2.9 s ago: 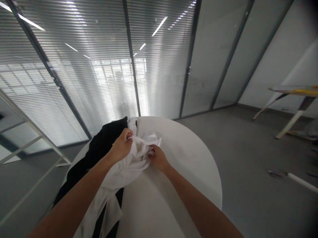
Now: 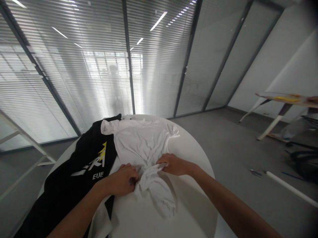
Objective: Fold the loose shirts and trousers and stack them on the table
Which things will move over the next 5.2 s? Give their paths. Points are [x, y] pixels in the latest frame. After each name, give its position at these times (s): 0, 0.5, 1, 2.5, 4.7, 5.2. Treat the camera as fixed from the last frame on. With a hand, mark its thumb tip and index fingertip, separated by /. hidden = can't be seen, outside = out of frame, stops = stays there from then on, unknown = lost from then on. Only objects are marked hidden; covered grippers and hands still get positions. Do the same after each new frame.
white T-shirt: [145, 153] [144, 160] [139, 162] [145, 175] hidden [145, 169]
right hand: [164, 169]/[157, 166] [187, 160]/[181, 159] [164, 186]/[158, 182] [146, 152]/[146, 145] unknown

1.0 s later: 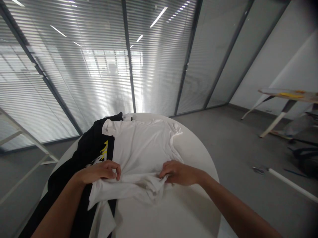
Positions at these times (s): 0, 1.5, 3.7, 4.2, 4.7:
white T-shirt: [142, 160] [148, 173] hidden [147, 167] [147, 167]
left hand: [118, 177]/[117, 180] [128, 164]/[131, 164] unknown
right hand: [167, 184]/[161, 180] [148, 151]/[148, 143] unknown

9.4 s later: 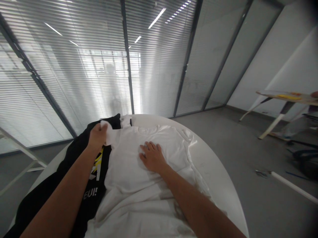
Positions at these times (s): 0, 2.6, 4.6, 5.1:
white T-shirt: [149, 178] [151, 177] [156, 183] [157, 183]
right hand: [141, 154]/[141, 146] [140, 157]/[137, 151] [199, 143]/[198, 137] [194, 139]/[192, 136]

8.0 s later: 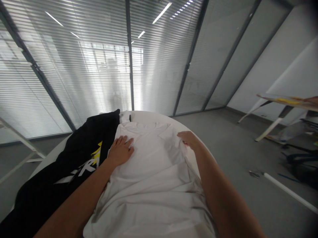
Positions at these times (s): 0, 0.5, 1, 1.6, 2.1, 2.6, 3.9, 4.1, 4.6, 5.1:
white T-shirt: [152, 177] [152, 177] [151, 177] [149, 177] [133, 182] [135, 182] [140, 177] stops
right hand: [178, 135]/[175, 136] [176, 138]/[174, 128] [176, 137]/[172, 130] [168, 133]/[167, 125] [116, 144]/[114, 134] unknown

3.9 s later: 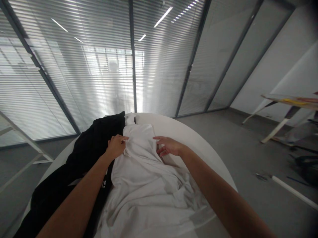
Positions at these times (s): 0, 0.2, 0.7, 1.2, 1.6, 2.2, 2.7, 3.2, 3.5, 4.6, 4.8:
white T-shirt: [148, 180] [147, 178] [149, 179] [149, 178] [153, 174] [155, 174] stops
left hand: [124, 142]/[128, 139] [123, 141]/[129, 139] [132, 141]/[132, 137] [133, 144]/[136, 140] [141, 146]/[140, 139] [142, 152]/[145, 146] [137, 149]/[140, 143] [138, 148]/[141, 144] [144, 151]/[146, 144] [146, 157]/[149, 146] [147, 155]/[153, 143]
right hand: [155, 143]/[153, 139] [152, 143]/[150, 143] [160, 139]/[158, 139] [159, 139]/[155, 138] [168, 133]/[165, 132] [167, 135]/[166, 134] [160, 150]/[158, 139] [153, 151]/[150, 138] [155, 146]/[154, 135] [178, 169]/[171, 164] [172, 168]/[166, 162]

